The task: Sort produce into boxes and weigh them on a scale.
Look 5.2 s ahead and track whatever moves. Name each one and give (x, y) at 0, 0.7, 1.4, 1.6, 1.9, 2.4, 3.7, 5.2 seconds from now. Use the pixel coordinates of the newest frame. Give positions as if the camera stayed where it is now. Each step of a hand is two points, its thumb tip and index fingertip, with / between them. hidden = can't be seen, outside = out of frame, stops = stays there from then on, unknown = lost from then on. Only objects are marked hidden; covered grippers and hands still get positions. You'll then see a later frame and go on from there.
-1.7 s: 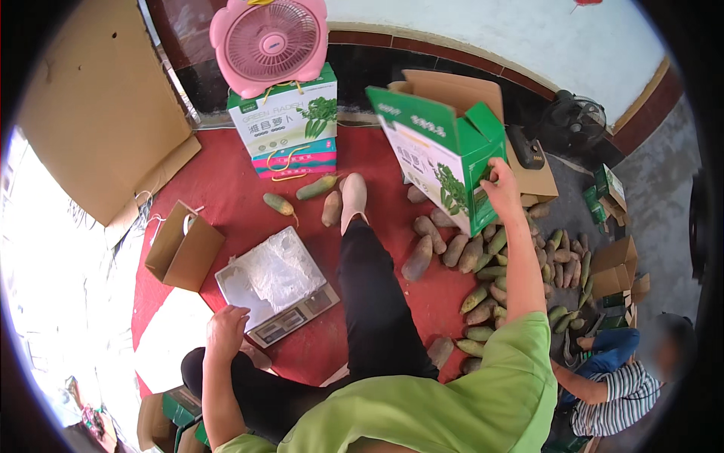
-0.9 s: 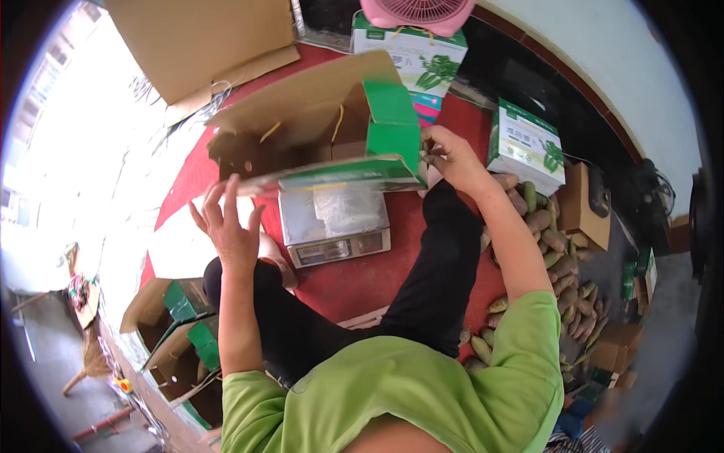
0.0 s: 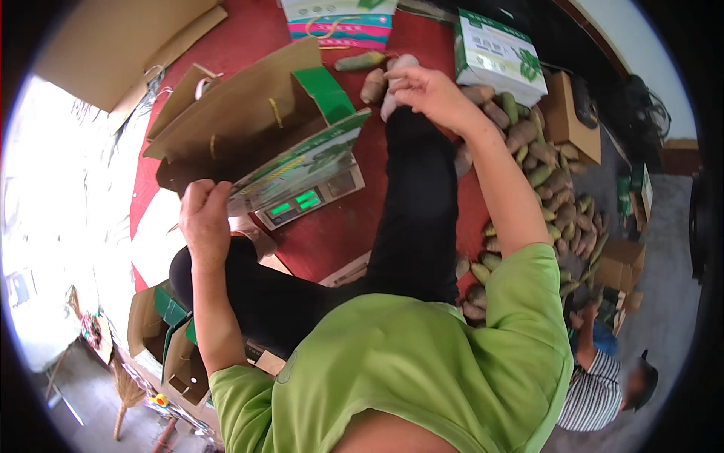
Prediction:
green and white cardboard produce box: (260, 142) (275, 128) (278, 122) (276, 125) (268, 129) (263, 140) (286, 121) (281, 120)
stout brown radish: (462, 266) (462, 266) (454, 265) (458, 255) (472, 191) (263, 33) hidden (279, 135)
left hand: (222, 197)/(224, 186) (216, 180)/(219, 171) (234, 186)/(237, 179) (241, 188)/(243, 182) (244, 193)/(246, 184) (247, 193)/(250, 183) (246, 179)/(245, 175) (242, 196)/(244, 181)
right hand: (399, 97)/(386, 78) (465, 252)/(470, 250) (434, 276)/(452, 276) (443, 270)/(459, 264) (465, 217)/(483, 194) (327, 106)/(322, 25) (424, 117)/(424, 107) (448, 167)/(454, 170)

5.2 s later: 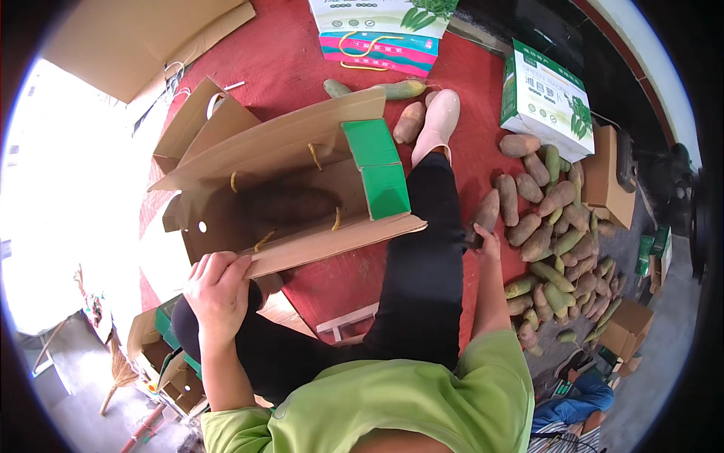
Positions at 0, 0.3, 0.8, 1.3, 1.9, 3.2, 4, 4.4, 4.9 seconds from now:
green and white cardboard produce box: (292, 187) (294, 177) (282, 171) (280, 173) (293, 171) (284, 179) stops
long purplish-brown radish: (485, 215) (503, 161) (265, 198) hidden hidden hidden hidden hidden hidden
left hand: (243, 274)/(244, 260) (251, 267)/(250, 257) (253, 258)/(249, 254) (251, 261)/(249, 256) (248, 253)/(246, 244) outside outside outside/(450, 406) (240, 272)/(236, 242)
right hand: (477, 224)/(483, 224) (495, 195)/(514, 163) (293, 226)/(294, 170) (310, 188)/(310, 166) (396, 150)/(396, 118) (440, 285)/(441, 278) (423, 283)/(428, 278) (422, 281)/(424, 277) (423, 288)/(421, 284)

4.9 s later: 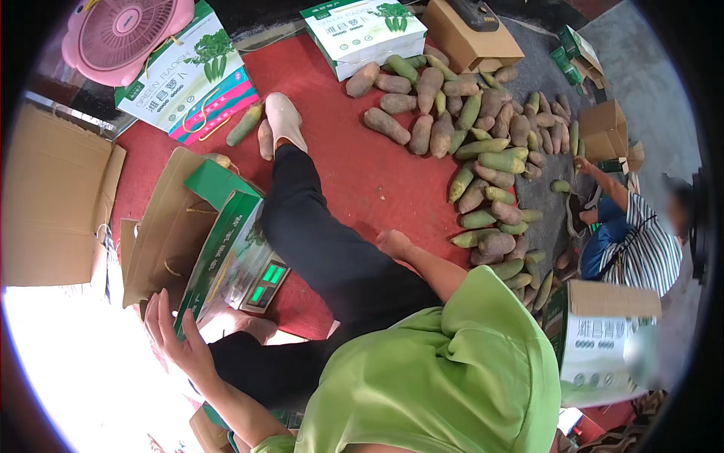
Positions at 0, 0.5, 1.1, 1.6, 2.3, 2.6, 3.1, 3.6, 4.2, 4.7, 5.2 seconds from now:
green radish: hidden hidden hidden hidden hidden hidden (393, 205) (396, 180) (185, 221) hidden hidden
left hand: (181, 313)/(165, 294) (189, 308)/(178, 291) (177, 309)/(170, 294) (180, 314)/(171, 300) (188, 309)/(175, 296) (196, 310)/(181, 292) (198, 307)/(193, 295) (207, 314)/(199, 298) (207, 315)/(200, 297) (198, 309)/(192, 295) (180, 308)/(175, 296)
right hand: (379, 247)/(377, 245) (367, 240)/(364, 236) (388, 216)/(386, 211) (451, 189)/(464, 176) (446, 202)/(454, 196) (437, 216)/(443, 207) (388, 196)/(393, 190) (383, 189)/(384, 173) (165, 239)/(153, 208) (251, 175)/(247, 157) (406, 225)/(403, 216)

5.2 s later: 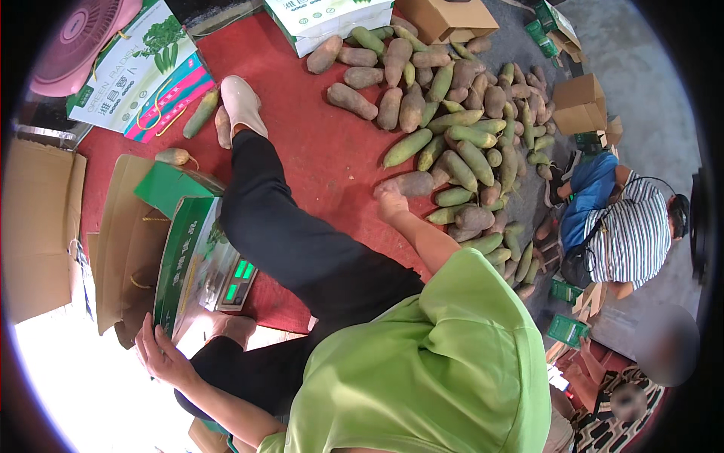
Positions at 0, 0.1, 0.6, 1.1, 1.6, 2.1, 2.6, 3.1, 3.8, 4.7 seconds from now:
green and white cardboard produce box: (164, 249) (162, 250) (159, 251) (149, 261) (145, 264) (148, 262) (160, 252) (165, 253) (161, 249) (166, 246)
long purplish-brown radish: (407, 185) (408, 182) (407, 183) (376, 179) (203, 128) (107, 304) hidden hidden hidden hidden
green radish: (407, 147) (407, 147) (407, 147) (407, 147) (407, 147) (407, 147) (407, 147) (407, 147) (407, 147) (353, 168)
left hand: (154, 328)/(146, 316) (152, 330)/(145, 317) (164, 336)/(155, 328) (185, 326)/(169, 321) (185, 322)/(169, 316) (173, 323)/(164, 314) (168, 323)/(159, 312) (153, 331)/(147, 319) (152, 334)/(145, 324) (157, 329)/(150, 317)
right hand: (377, 206)/(374, 196) (383, 201)/(380, 192) (378, 199)/(382, 191) (394, 188)/(390, 166) (261, 123)/(270, 57) (147, 276)/(125, 265) (195, 187)/(186, 170) (355, 182)/(356, 174) (377, 170)/(378, 170) (333, 201)/(325, 187)

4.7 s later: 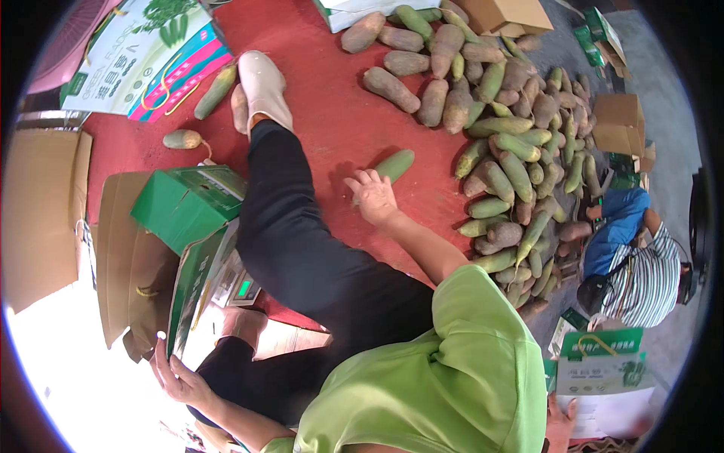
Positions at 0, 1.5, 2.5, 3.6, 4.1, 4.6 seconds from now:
green and white cardboard produce box: (172, 260) (155, 301) (166, 291) (168, 300) (158, 287) (154, 298)
green radish: (388, 171) hidden hidden hidden (179, 278) (179, 278)
left hand: (167, 354)/(159, 338) (189, 350)/(172, 342) (166, 349)/(154, 342) (160, 351)/(152, 347) (170, 345)/(158, 340) (192, 349)/(175, 345)
right hand: (360, 199)/(352, 183) (123, 275)/(97, 238) (395, 224)/(395, 220) (453, 205)/(450, 190) (473, 204)/(465, 185) (442, 179)/(444, 153)

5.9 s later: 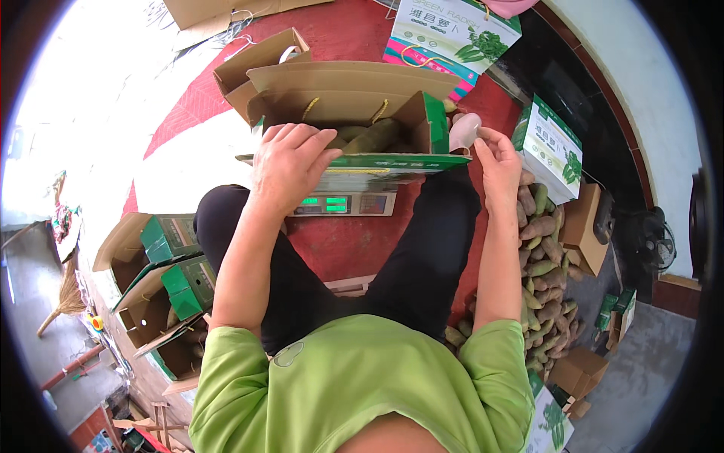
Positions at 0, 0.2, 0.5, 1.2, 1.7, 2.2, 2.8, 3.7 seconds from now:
green and white cardboard produce box: (353, 127) (353, 126) (359, 118) (379, 124) (352, 126) (340, 133) (355, 124) (351, 119)
left hand: (335, 153)/(332, 135) (330, 152)/(329, 134) (314, 148)/(317, 131) (305, 144)/(314, 130) (335, 153)/(333, 137) (246, 192)/(239, 179) (247, 194)/(239, 181) (317, 155)/(320, 154)
right hand: (477, 139)/(478, 128) (481, 139)/(482, 128) (444, 122)/(448, 114) (526, 162)/(520, 172) (486, 151)/(493, 135) (443, 142)/(439, 132) (444, 134)/(443, 120) (405, 71)/(413, 66)

